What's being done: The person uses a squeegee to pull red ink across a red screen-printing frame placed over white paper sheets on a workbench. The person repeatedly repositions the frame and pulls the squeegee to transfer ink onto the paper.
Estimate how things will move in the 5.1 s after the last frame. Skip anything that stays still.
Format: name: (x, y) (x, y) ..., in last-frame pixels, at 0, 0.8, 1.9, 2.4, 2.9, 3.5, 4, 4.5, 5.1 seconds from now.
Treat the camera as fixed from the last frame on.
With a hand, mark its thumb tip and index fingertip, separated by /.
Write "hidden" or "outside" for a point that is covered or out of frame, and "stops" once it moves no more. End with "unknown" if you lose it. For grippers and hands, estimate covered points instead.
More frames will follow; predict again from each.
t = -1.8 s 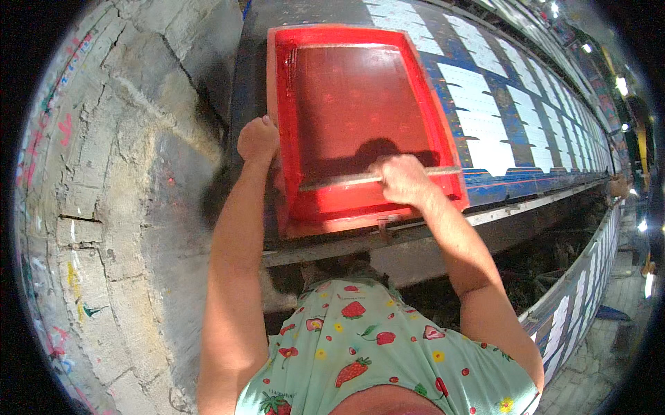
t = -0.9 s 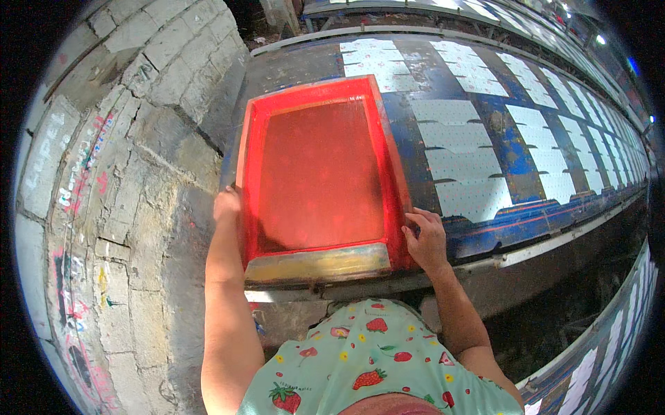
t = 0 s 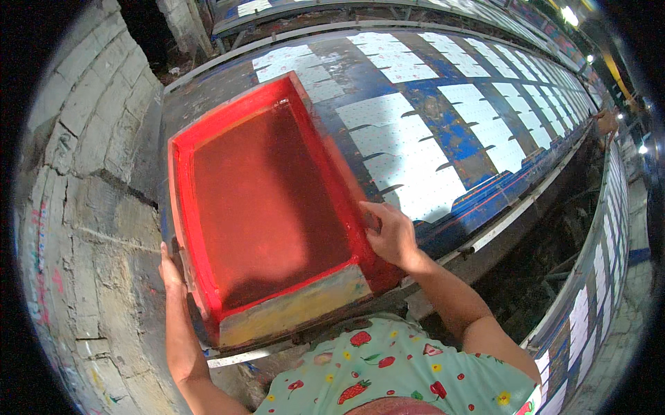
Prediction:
red screen-printing frame: (268, 205) (392, 159) (394, 157) (395, 159) (395, 159) (395, 159) (395, 159) (395, 159) (401, 162)
wooden squeegee: (296, 307) (433, 245) (445, 231) (449, 226) (422, 181) (361, 85) (372, 95) (426, 185) (451, 232)
left hand: (163, 242)/(182, 248) (283, 190)/(299, 201) (329, 207)/(322, 207) (336, 204)/(325, 201) (333, 213)/(326, 211) (331, 229)/(328, 227) (334, 220)/(328, 224) (336, 208)/(323, 209) (342, 203)/(319, 208)
right hand: (374, 227)/(366, 201) (474, 181)/(472, 164) (471, 228)/(458, 221) (462, 226)/(449, 220) (433, 181)/(419, 174) (369, 85)/(357, 81) (378, 95)/(370, 95) (435, 185)/(426, 181) (453, 252)/(448, 231)

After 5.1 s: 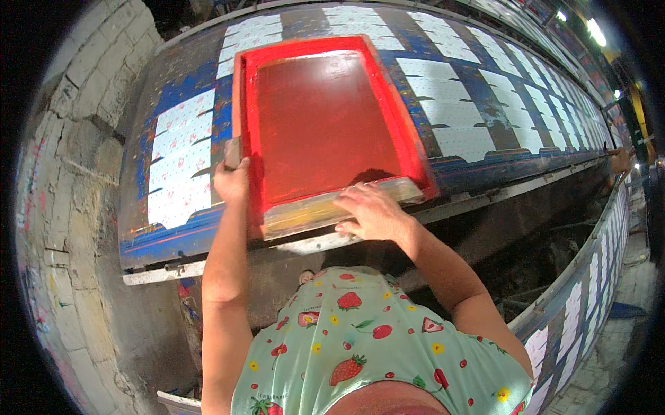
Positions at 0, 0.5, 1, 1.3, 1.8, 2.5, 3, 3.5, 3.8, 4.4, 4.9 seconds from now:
red screen-printing frame: (322, 127) (329, 124) (326, 125) (332, 116) (397, 105) (444, 111) stops
wooden squeegee: (343, 205) (338, 212) (344, 219) (344, 213) (423, 189) (475, 183) (480, 179) (482, 165) (482, 179) (445, 98) (418, 48)
left hand: (247, 158)/(230, 160) (232, 167)/(222, 168) (233, 173)/(223, 170) (227, 168)/(222, 169) (306, 141)/(298, 142) (389, 138)/(380, 143) (395, 141)/(380, 146) (401, 127)/(382, 128) (396, 127)/(381, 127) (393, 131)/(378, 134) (393, 138)/(377, 145)
right hand: (340, 229)/(342, 203) (417, 175)/(421, 156) (416, 169)/(417, 147) (424, 159)/(423, 140) (474, 150)/(473, 137) (509, 155)/(508, 147) (497, 190)/(491, 177) (489, 167)/(479, 160) (491, 181)/(479, 170) (449, 100)/(438, 92) (420, 50)/(411, 45)

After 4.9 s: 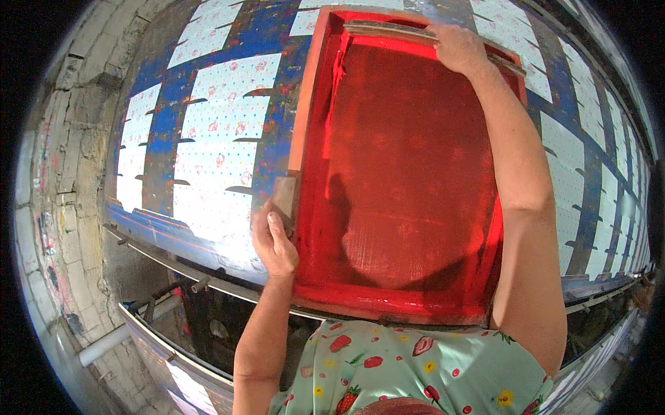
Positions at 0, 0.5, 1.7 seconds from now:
red screen-printing frame: (410, 161) (410, 161) (419, 177)
wooden squeegee: (436, 40) (435, 76) (393, 312)
left hand: (269, 212)/(270, 200) (271, 205)/(269, 195) (297, 181)/(275, 173)
right hand: (439, 44)/(426, 31) (440, 80)/(432, 71) (400, 326)/(411, 308)

